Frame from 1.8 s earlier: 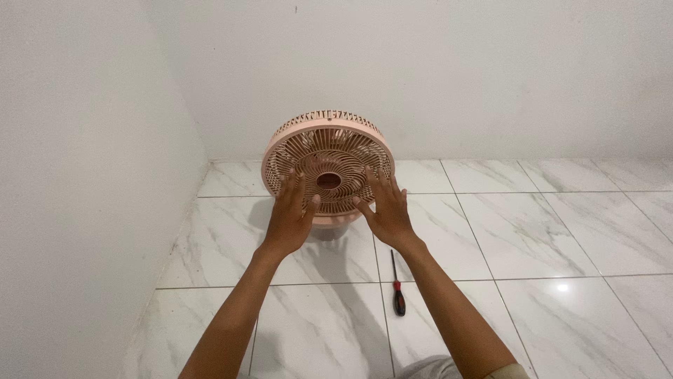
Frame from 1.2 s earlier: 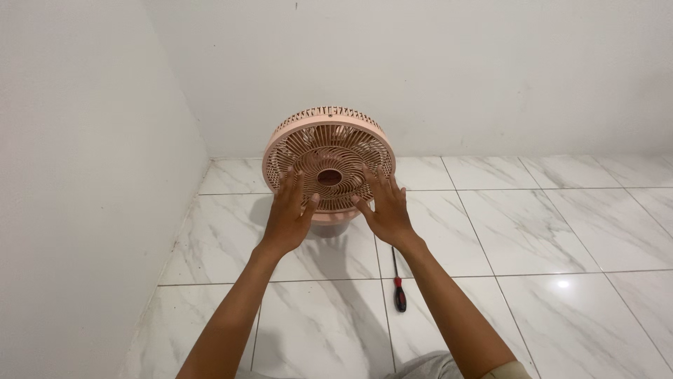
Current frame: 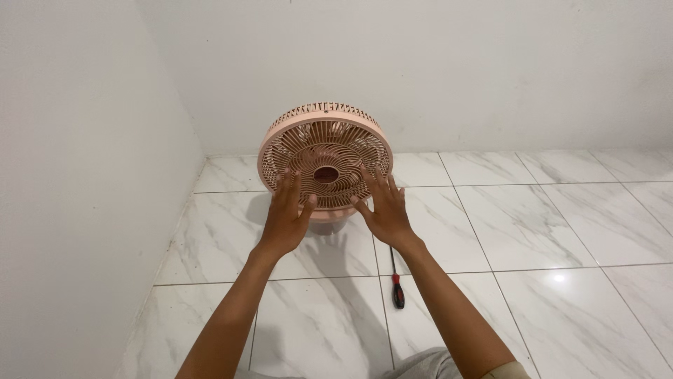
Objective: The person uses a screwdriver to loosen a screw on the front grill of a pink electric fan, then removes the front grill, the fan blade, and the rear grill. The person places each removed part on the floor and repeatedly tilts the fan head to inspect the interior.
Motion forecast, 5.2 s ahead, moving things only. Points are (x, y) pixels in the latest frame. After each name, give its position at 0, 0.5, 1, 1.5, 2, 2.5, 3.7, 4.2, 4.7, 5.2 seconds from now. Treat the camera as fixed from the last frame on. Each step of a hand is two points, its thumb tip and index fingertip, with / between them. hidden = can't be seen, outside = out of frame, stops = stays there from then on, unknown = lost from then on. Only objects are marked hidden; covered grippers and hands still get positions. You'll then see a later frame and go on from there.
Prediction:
red and black screwdriver: (396, 280) (396, 280) (396, 280) (396, 280) (396, 280) (396, 292) (399, 239) (381, 232) (371, 206) (366, 187)
left hand: (314, 197)/(296, 173) (320, 203)/(301, 176) (332, 213)/(315, 185) (374, 235)/(361, 215) (387, 263)/(375, 257) (380, 269)/(385, 281) (385, 229)/(369, 204) (356, 228)/(356, 215) (334, 215)/(332, 210) (338, 211)/(340, 202)
right hand: (352, 200)/(362, 167) (356, 206)/(368, 174) (370, 217)/(384, 186) (397, 241)/(410, 217) (399, 273)/(408, 257) (396, 290)/(399, 284) (403, 255)/(399, 239) (387, 243)/(382, 228) (397, 201)/(396, 185) (388, 176)/(388, 163)

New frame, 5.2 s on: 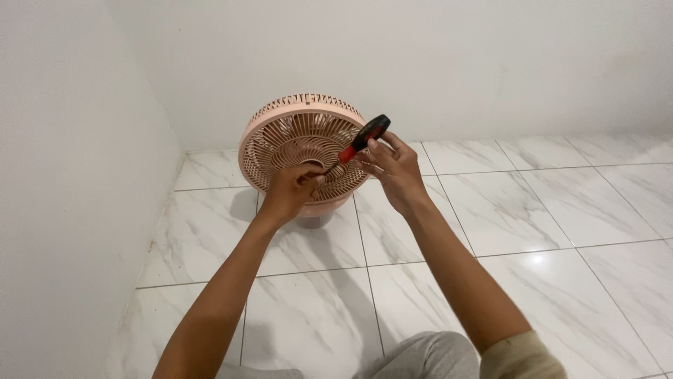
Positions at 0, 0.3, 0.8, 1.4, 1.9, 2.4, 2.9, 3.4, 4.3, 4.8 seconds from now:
red and black screwdriver: (349, 153) (338, 92) (323, 36) (321, 29) (319, 27) (318, 28) (311, 30) (314, 32) (307, 30) (308, 34)
left hand: (323, 179)/(324, 172) (313, 125)/(315, 119) (314, 77)/(314, 72) (316, 71)/(317, 70) (316, 70)/(317, 69) (314, 71)/(315, 68) (313, 76)/(315, 67) (312, 74)/(313, 68) (306, 76)/(313, 71) (312, 77)/(311, 75)
right hand: (371, 139)/(370, 130) (358, 75)/(365, 49) outside outside outside outside outside outside outside outside

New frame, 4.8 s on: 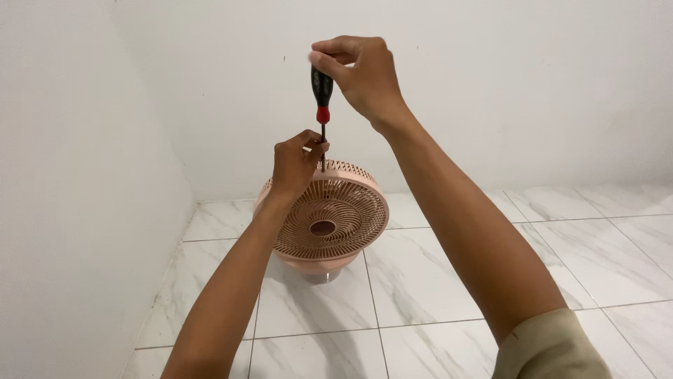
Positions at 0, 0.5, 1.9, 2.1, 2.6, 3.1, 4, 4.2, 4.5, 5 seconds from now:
right hand: (316, 59)/(319, 51) (326, 49)/(317, 38) (326, 55)/(330, 50) (332, 48)/(326, 37) (330, 51)/(320, 41) (331, 52)/(320, 42) (319, 58)/(309, 42) (316, 66)/(316, 51) (321, 61)/(309, 44) (323, 54)/(312, 41)

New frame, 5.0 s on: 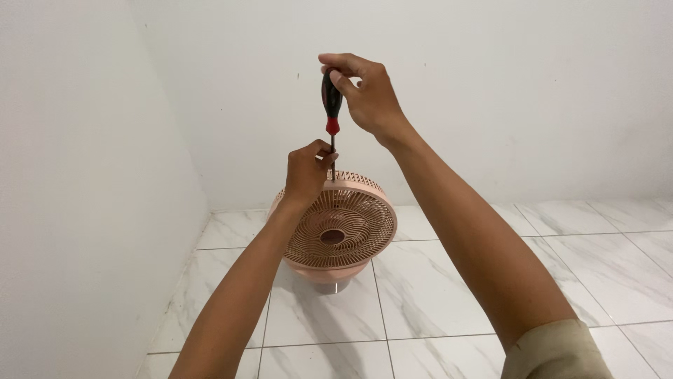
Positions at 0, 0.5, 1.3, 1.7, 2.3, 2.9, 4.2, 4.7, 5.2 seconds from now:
red and black screwdriver: (332, 123) (332, 120) (335, 117) (336, 120) (338, 121) (335, 119) (350, 113) (371, 132) (365, 178)
small metal screw: (333, 181) (333, 179) (331, 178) (331, 180) (333, 180) (333, 181) hidden hidden (311, 125)
left hand: (334, 153)/(333, 152) (334, 153)/(336, 147) (334, 151)/(333, 147) (337, 153)/(333, 151) (338, 156)/(334, 155) (336, 156)/(334, 151) (342, 149)/(342, 146) (351, 170)/(349, 167) (344, 163)/(344, 151)
right hand: (332, 73)/(322, 61) (335, 70)/(324, 55) (351, 67)/(334, 62) (327, 84)/(335, 60) (325, 84)/(343, 54) (338, 80)/(335, 60) (354, 79)/(367, 48) (392, 100)/(407, 70) (383, 208)/(385, 182)

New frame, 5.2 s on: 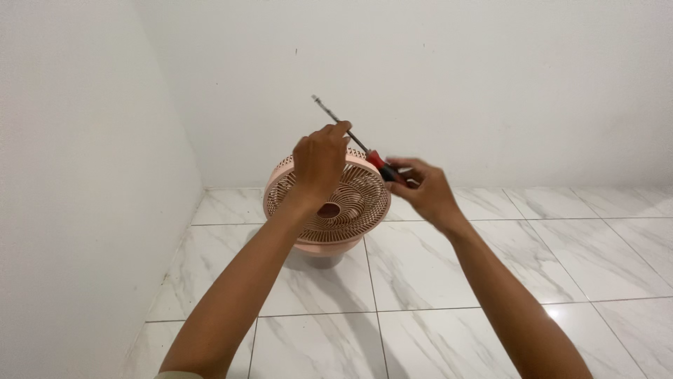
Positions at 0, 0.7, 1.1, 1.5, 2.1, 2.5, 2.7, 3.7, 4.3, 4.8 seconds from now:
red and black screwdriver: (369, 154) (382, 189) (405, 210) (429, 228) (427, 279) (414, 308) stops
small metal screw: (313, 97) (362, 113) (403, 139) (427, 167) (421, 235) (407, 270) (404, 274) (412, 264) hidden hidden
left hand: (349, 137)/(348, 125) (382, 167)/(385, 155) (408, 201)/(413, 189) (423, 229)/(425, 219) (419, 272)/(424, 278) (407, 302)/(411, 311) (405, 306)/(409, 314) (408, 286)/(404, 284) (377, 226)/(374, 211) (322, 199)/(312, 176)
right hand: (386, 185)/(388, 159) (390, 209)/(383, 204) (407, 229)/(401, 226) (430, 243)/(427, 241) (429, 288)/(427, 287) (416, 316)/(416, 317) (413, 319)/(413, 319) (418, 295)/(421, 289) (399, 248)/(421, 210) (378, 234)/(393, 190)

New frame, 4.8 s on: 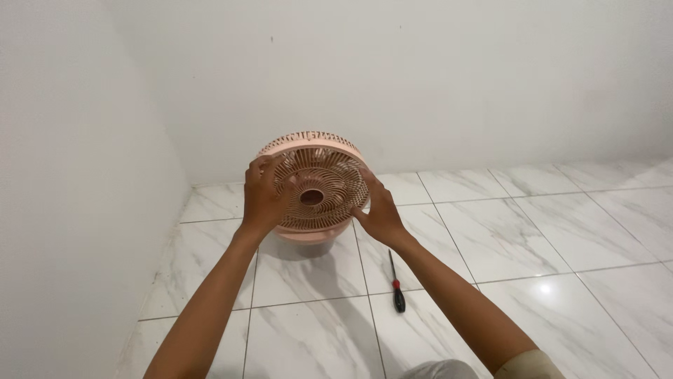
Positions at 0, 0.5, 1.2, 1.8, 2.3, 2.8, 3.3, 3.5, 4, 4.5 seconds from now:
left hand: (294, 179)/(283, 158) (289, 182)/(268, 154) (287, 169)/(272, 152) (292, 169)/(274, 151) (293, 169)/(278, 151) (291, 171)/(279, 150) (289, 173)/(277, 153) (289, 173)/(278, 153) (289, 174)/(276, 153) (287, 173)/(271, 155)
right hand: (350, 209)/(361, 168) (340, 189)/(350, 149) (341, 165)/(349, 146) (338, 161)/(344, 144) (333, 161)/(334, 143) (330, 164)/(333, 142) (324, 162)/(334, 145) (324, 164)/(333, 145) (327, 163)/(334, 145) (330, 167)/(340, 147)

